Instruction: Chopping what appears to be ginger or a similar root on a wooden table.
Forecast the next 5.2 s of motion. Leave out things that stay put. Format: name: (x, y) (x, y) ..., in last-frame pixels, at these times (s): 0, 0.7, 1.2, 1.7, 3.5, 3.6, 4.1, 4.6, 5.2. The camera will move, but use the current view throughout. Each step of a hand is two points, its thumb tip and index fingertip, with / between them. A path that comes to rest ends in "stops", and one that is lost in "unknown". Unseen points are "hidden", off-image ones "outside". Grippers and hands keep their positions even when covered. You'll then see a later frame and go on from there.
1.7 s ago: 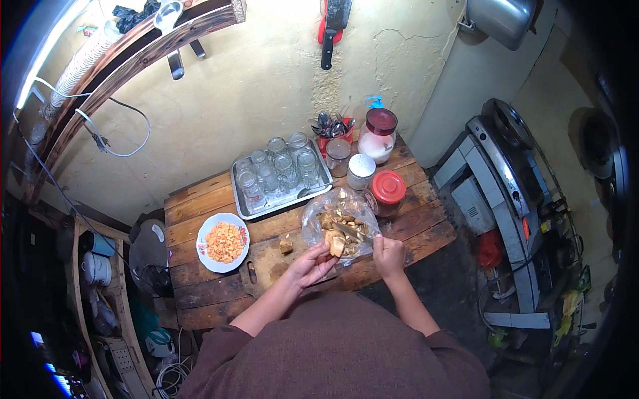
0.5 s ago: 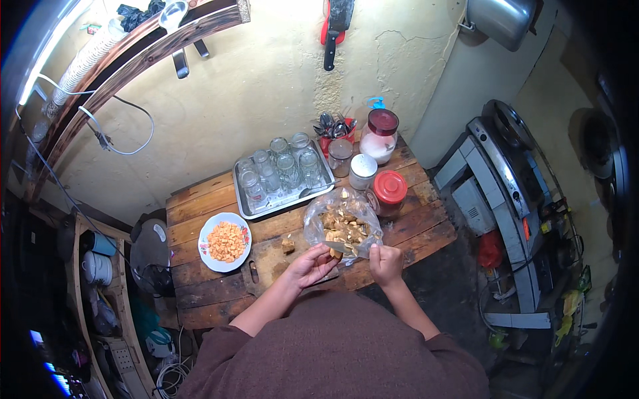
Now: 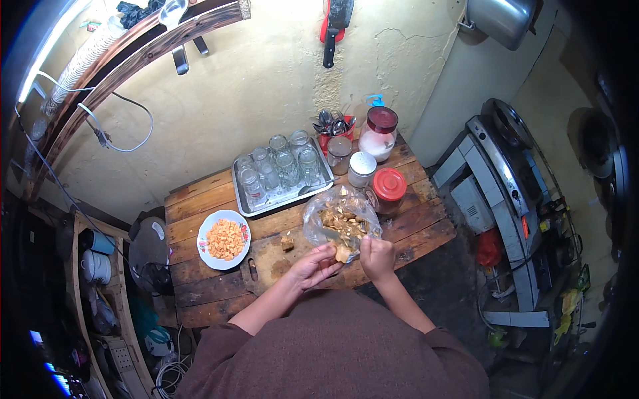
steel kitchen knife: (343, 238) (348, 251) (346, 247) (355, 230) (348, 240) (350, 241) (345, 235) (349, 243) (350, 243)
large partly peeled ginger-like root chunk: (342, 252) (336, 255) (338, 255) (334, 242) (332, 243) (333, 243) (347, 252) (343, 254) (341, 252)
left hand: (330, 246)/(339, 243) (324, 250)/(335, 243) (329, 249)/(335, 242) (328, 245)/(336, 238) (325, 238)/(331, 231) (326, 238)/(331, 231) (338, 248)/(342, 243) stops
right hand: (368, 235)/(369, 248) (377, 244)/(378, 257) (374, 241)/(376, 254) (379, 233)/(379, 246) (372, 236)/(375, 249) (373, 236)/(377, 249) (370, 229)/(371, 242) (375, 238)/(377, 251) (375, 239)/(377, 251)

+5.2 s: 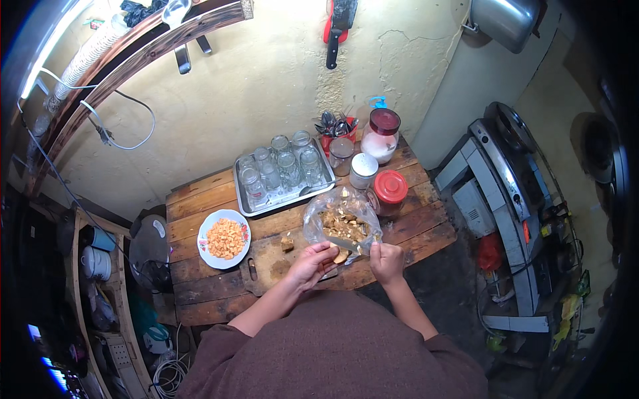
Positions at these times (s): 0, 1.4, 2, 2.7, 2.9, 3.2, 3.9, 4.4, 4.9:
steel kitchen knife: (349, 245) (351, 230) (348, 247) (340, 250) (338, 251) (337, 253) (337, 251) (351, 226) (343, 251)
large partly peeled ginger-like root chunk: (340, 254) (341, 247) (327, 241) (324, 239) (325, 240) (324, 241) (333, 248) (324, 243) (323, 241)
left hand: (333, 250)/(337, 244) (333, 247)/(338, 242) (316, 240)/(335, 241) (314, 245)/(335, 244) (314, 246)/(338, 247) (313, 246)/(336, 245) (322, 253)/(341, 254) (313, 241)/(326, 236) (313, 245)/(323, 237)
right hand: (374, 242)/(376, 254) (373, 231)/(374, 244) (369, 240)/(371, 252) (363, 244)/(364, 256) (362, 246)/(363, 257) (362, 247)/(364, 259) (362, 245)/(360, 254) (372, 232)/(372, 246) (365, 243)/(367, 257)

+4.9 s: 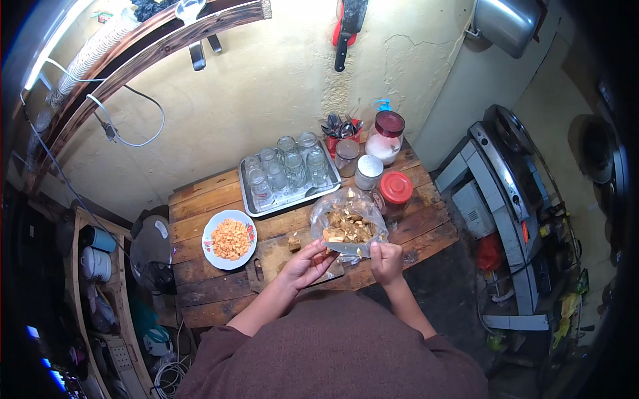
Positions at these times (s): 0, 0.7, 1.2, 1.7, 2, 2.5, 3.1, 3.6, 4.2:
steel kitchen knife: (352, 249) (349, 249) (352, 240) (350, 254) (349, 253) (356, 243) (360, 251) (357, 253) (360, 233)
large partly peeled ginger-like root chunk: (332, 240) (333, 249) (341, 249) (336, 258) (339, 260) (339, 247) (343, 256) (342, 250) (353, 254)
left hand: (323, 244)/(331, 236) (321, 246)/(332, 242) (329, 249)/(341, 244) (329, 253)/(339, 245) (331, 255)/(339, 251) (328, 245)/(339, 242) (336, 252)/(343, 247) (335, 249)/(341, 245) (342, 254)/(348, 247)
right hand: (374, 242)/(376, 255) (372, 243)/(375, 256) (374, 238)/(374, 252) (377, 244)/(380, 258) (374, 245)/(379, 258) (378, 237)/(380, 251) (385, 241)/(387, 254) (383, 245)/(386, 257) (383, 231)/(385, 243)

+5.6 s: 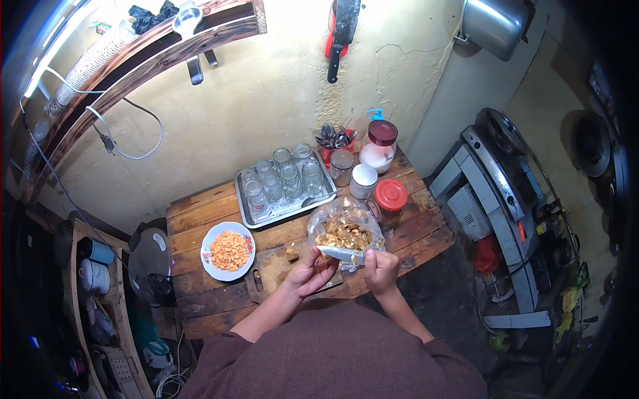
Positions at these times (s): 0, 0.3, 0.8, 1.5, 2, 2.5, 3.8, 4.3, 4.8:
steel kitchen knife: (343, 254) (344, 256) (350, 242) (349, 265) (346, 266) (347, 241) (341, 253) (342, 254) (351, 245)
large partly peeled ginger-like root chunk: (326, 245) (326, 248) (339, 255) (330, 253) (330, 258) (344, 263) (323, 247) (329, 248) (334, 255)
left hand: (310, 247)/(331, 242) (314, 250)/(333, 245) (324, 252)/(341, 250) (319, 253)/(341, 252) (327, 260)/(341, 254) (325, 262)/(348, 264) (314, 246)/(321, 242) (323, 251)/(328, 244) (331, 253)/(338, 247)
right hand: (371, 250)/(373, 264) (371, 251)/(374, 265) (377, 242)/(378, 257) (374, 252)/(377, 263) (371, 254)/(369, 263) (369, 238)/(369, 253) (368, 244)/(373, 257) (367, 243)/(373, 255) (376, 237)/(377, 253)

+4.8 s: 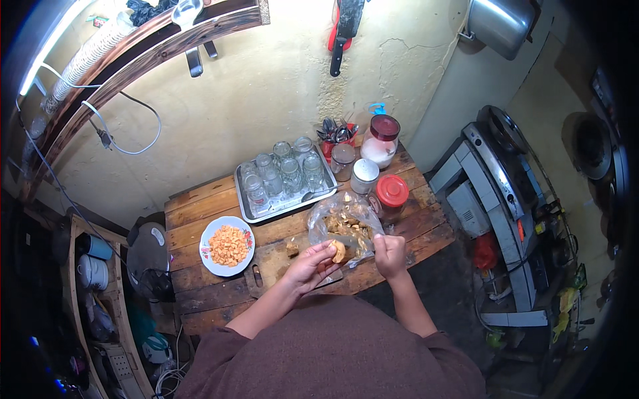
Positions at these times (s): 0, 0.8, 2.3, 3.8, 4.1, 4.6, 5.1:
steel kitchen knife: (352, 241) (350, 254) (349, 251) (347, 249) (342, 248) (342, 240) (365, 225)
large partly peeled ginger-like root chunk: (335, 251) (336, 244) (333, 252) (330, 239) (328, 240) (346, 257) (311, 255)
left hand: (333, 249)/(339, 243) (329, 245)/(335, 240) (336, 252)/(339, 246) (320, 244)/(328, 233) (320, 246)/(325, 232) (334, 255)/(339, 245) (304, 253)/(311, 245)

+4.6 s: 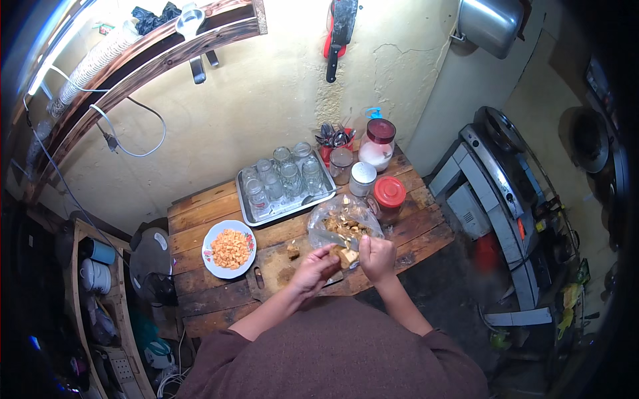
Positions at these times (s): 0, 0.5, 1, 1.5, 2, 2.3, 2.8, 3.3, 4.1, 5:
steel kitchen knife: (340, 239) (364, 226) (349, 230) (341, 232) (361, 239) (364, 240) (364, 248) (336, 248) (334, 238) (337, 236)
large partly peeled ginger-like root chunk: (345, 256) (311, 255) (286, 273) (285, 272) (285, 272) (285, 272) (289, 271) (280, 255) (289, 242) (325, 238)
left hand: (333, 255)/(338, 244) (305, 253)/(311, 246) (287, 276)/(283, 265) (342, 248)/(334, 236) (358, 243)/(355, 243) (340, 240)/(340, 231) (286, 274)/(275, 261) (284, 260)/(275, 250) (295, 247)/(292, 233) (330, 246)/(325, 227)
right hand: (366, 235)/(367, 250) (374, 245)/(379, 246) (357, 254)/(362, 250) (351, 258)/(352, 255) (366, 264)/(367, 262) (368, 264)/(369, 262) (360, 266)/(360, 270) (343, 254)/(342, 267) (343, 249)/(340, 263) (344, 264)/(347, 275)

